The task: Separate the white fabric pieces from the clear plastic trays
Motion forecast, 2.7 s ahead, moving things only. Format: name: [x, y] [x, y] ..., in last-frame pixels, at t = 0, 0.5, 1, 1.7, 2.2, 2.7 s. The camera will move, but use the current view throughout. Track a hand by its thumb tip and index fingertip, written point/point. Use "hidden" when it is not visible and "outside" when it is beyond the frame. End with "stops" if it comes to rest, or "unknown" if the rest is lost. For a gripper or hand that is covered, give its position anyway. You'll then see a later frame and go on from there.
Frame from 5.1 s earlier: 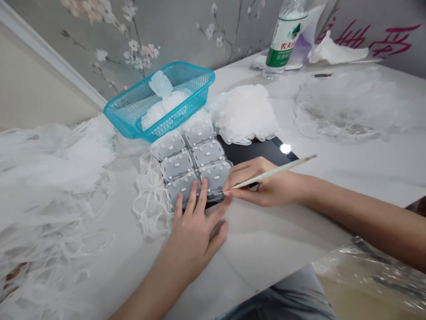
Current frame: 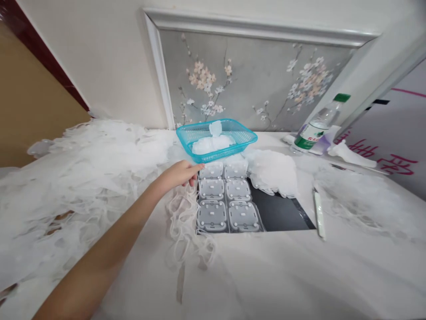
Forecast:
sheer sheet of embroidered white fabric squares: [225, 197] [225, 197] [226, 194] [228, 197] [225, 198] [224, 206]

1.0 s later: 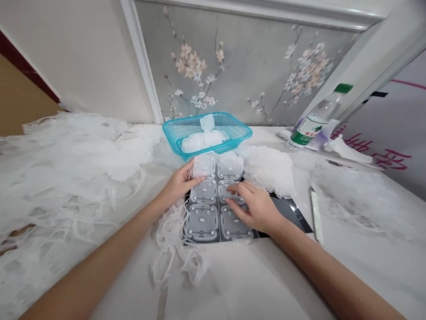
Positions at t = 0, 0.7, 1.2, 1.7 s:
sheer sheet of embroidered white fabric squares: [217, 199] [219, 203] [216, 205] [215, 213]

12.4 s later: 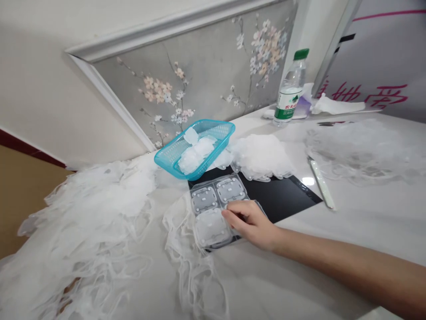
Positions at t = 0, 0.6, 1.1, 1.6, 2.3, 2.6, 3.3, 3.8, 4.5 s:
sheer sheet of embroidered white fabric squares: [218, 208] [218, 211] [219, 214] [223, 220] [223, 222] [221, 224] [231, 230] [230, 218] [220, 220]
white fabric square: hidden hidden hidden hidden hidden hidden [315, 126] [271, 155] hidden
right hand: [224, 212]/[242, 225] [222, 209]/[235, 223] [213, 207]/[210, 205] [216, 217]/[212, 207] [217, 216]/[209, 212] [213, 214]/[206, 209] [327, 119]/[308, 121] [260, 151]/[263, 150] [219, 215]/[217, 205]

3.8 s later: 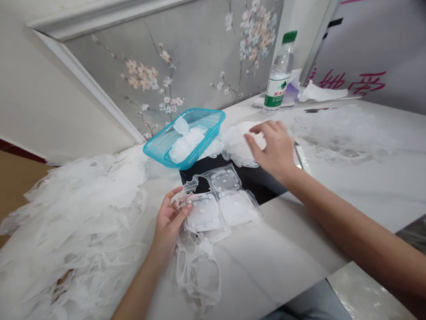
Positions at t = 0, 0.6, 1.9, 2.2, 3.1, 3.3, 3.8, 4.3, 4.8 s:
sheer sheet of embroidered white fabric squares: [218, 203] [209, 205] [217, 202] [218, 200] [208, 203] [208, 203] [216, 199] [220, 200] [213, 206]
white fabric square: hidden [204, 202] [253, 148] [261, 140] hidden hidden hidden hidden hidden
white fabric square: hidden hidden hidden hidden hidden hidden [214, 181] [262, 136] [252, 136]
left hand: [193, 203]/[183, 189] [203, 213]/[191, 191] [196, 206]/[190, 195] [204, 225]/[195, 196] [201, 214]/[187, 187] [201, 218]/[189, 189] [201, 223]/[199, 196] [204, 222]/[205, 201] [196, 212]/[188, 190]
right hand: [246, 137]/[249, 136] [207, 199]/[206, 190] unknown

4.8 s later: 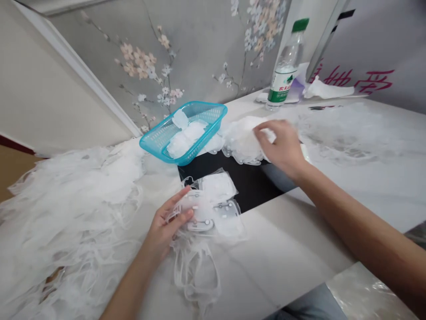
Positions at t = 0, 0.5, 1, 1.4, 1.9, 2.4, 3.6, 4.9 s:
sheer sheet of embroidered white fabric squares: [213, 204] [207, 199] [209, 195] [206, 201] [211, 199] [212, 198] [208, 198] [216, 201]
white fabric square: hidden hidden [194, 205] [207, 190] [291, 107] [259, 141] hidden hidden
white fabric square: hidden hidden hidden hidden hidden hidden [210, 196] [268, 136]
left hand: [195, 211]/[187, 187] [198, 218]/[185, 183] [205, 214]/[192, 194] [199, 217]/[193, 202] [180, 211]/[185, 206] [197, 212]/[193, 211] [199, 208]/[198, 218] [184, 204]/[188, 213]
right hand: [263, 129]/[260, 131] [204, 231]/[202, 217] [208, 216]/[207, 216] [220, 188]/[219, 193] [284, 114]/[281, 119] [246, 143]/[247, 143] [216, 182]/[219, 180] [276, 123]/[277, 127]

